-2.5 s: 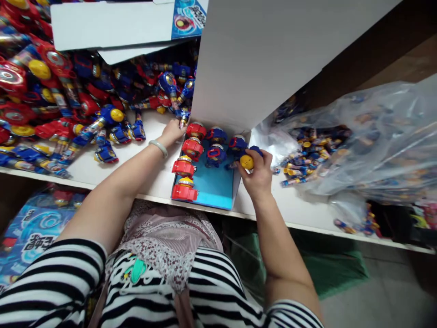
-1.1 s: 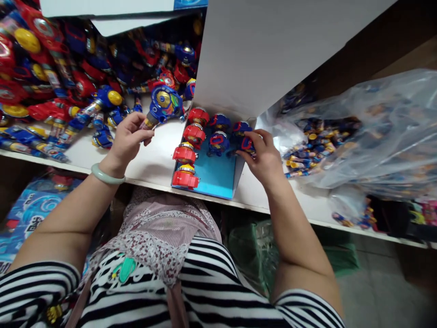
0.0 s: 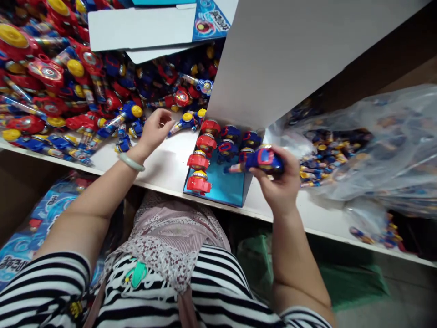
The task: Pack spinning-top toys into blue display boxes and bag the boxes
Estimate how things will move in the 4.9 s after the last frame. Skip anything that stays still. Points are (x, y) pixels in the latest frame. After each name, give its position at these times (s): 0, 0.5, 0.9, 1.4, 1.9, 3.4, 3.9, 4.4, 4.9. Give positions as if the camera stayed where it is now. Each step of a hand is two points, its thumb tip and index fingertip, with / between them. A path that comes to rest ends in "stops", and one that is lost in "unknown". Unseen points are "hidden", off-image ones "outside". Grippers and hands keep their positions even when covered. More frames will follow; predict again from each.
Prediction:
blue spinning-top toy: (263, 161) (234, 164) (233, 167) (226, 167) stops
blue spinning-top toy: (186, 121) (182, 123) (177, 125) (245, 144) (234, 190) (225, 188) stops
red spinning-top toy: hidden hidden hidden hidden hidden (262, 175) (253, 176) (250, 175) (247, 174)
red spinning-top toy: hidden hidden hidden hidden hidden hidden (158, 126) (268, 191) (267, 204)
left hand: (181, 125)/(179, 117) (172, 135)/(171, 135) (159, 145)/(166, 141) (201, 167)/(210, 158) (178, 99)/(171, 99) unknown
right hand: (243, 166)/(263, 142) (229, 172)/(236, 154) (228, 174)/(236, 157) (229, 171)/(270, 130) (230, 198)/(240, 186) (251, 181)/(262, 162) (243, 182)/(245, 163) (252, 205)/(282, 139) (247, 204)/(268, 192)

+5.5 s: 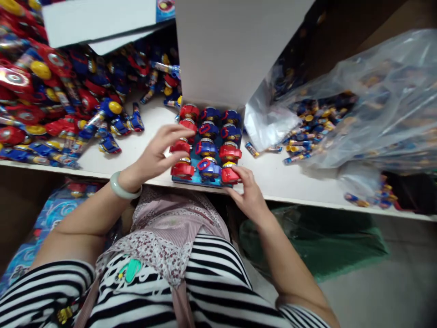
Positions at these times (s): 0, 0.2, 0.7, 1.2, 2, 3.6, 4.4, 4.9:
blue display box: (208, 146) (208, 146) (208, 146) (209, 134) (211, 140) (146, 156) (187, 142) (194, 149)
left hand: (186, 156)/(191, 139) (174, 148)/(173, 141) outside/(178, 30) (191, 93)/(184, 62) (179, 141)/(178, 119) unknown
right hand: (227, 186)/(231, 165) (253, 160)/(255, 144) outside/(276, 31) (260, 106)/(265, 82) (246, 151)/(242, 129) (201, 155)/(198, 150) (229, 145)/(218, 144) (267, 117)/(263, 118)

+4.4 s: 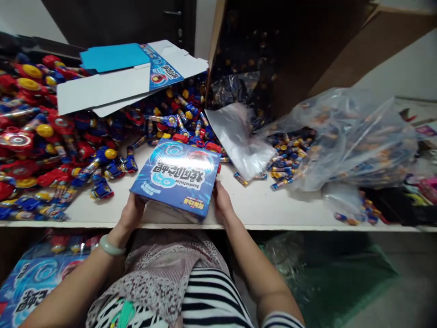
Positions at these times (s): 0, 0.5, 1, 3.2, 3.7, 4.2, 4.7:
blue display box: (178, 180) (190, 186) stops
clear plastic bag: (238, 141) (238, 134) (236, 133) hidden (180, 127) (182, 136) (183, 137)
left hand: (140, 189)/(151, 184) (136, 199)/(140, 196) (136, 163)/(137, 158) unknown
right hand: (216, 180)/(207, 178) (246, 151)/(244, 151) (256, 135)/(253, 135) unknown

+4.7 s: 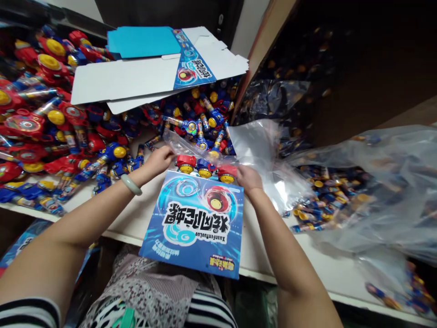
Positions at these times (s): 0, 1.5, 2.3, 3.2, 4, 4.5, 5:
clear plastic bag: (199, 153) (209, 162) (204, 183) (202, 193) (193, 213) (191, 221) (190, 232)
left hand: (175, 157)/(176, 159) (172, 175)/(175, 173) (150, 210)/(161, 210) (156, 211)/(158, 214) (134, 248)/(136, 251) (142, 247)/(147, 245) (152, 262)/(154, 257)
right hand: (231, 170)/(231, 172) (240, 184)/(242, 181) (241, 231)/(238, 231) (232, 231)/(230, 227) (234, 267)/(228, 267) (226, 270)/(218, 262) (211, 284)/(205, 278)

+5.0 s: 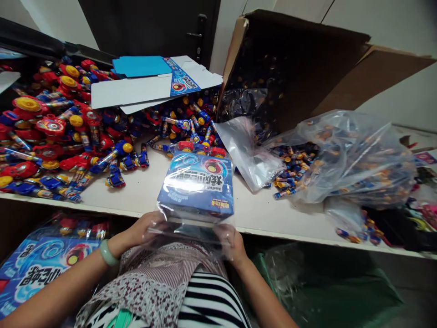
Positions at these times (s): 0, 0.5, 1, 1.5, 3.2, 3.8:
clear plastic bag: (196, 199) (194, 212) (194, 218) (194, 215) (192, 214) (193, 219)
left hand: (168, 223)/(168, 224) (140, 228)/(133, 227) (135, 244)/(128, 236) (121, 224)/(127, 226) (131, 230)/(128, 227) (119, 241)/(144, 242)
right hand: (218, 232)/(213, 232) (235, 253)/(239, 245) (241, 258)/(248, 249) (260, 249)/(260, 263) (267, 274)/(272, 251) (255, 262)/(227, 263)

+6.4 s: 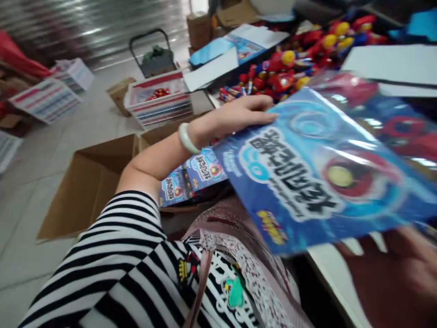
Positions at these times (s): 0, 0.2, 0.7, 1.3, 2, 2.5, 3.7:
blue display box: (321, 169) (177, 137) (161, 162) (167, 179) hidden hidden hidden
clear plastic bag: (324, 164) (184, 136) (164, 163) (169, 179) hidden hidden hidden
left hand: (284, 112)/(263, 128) (163, 108)/(153, 108) (163, 147)/(158, 147) (169, 162)/(167, 163) outside outside unknown

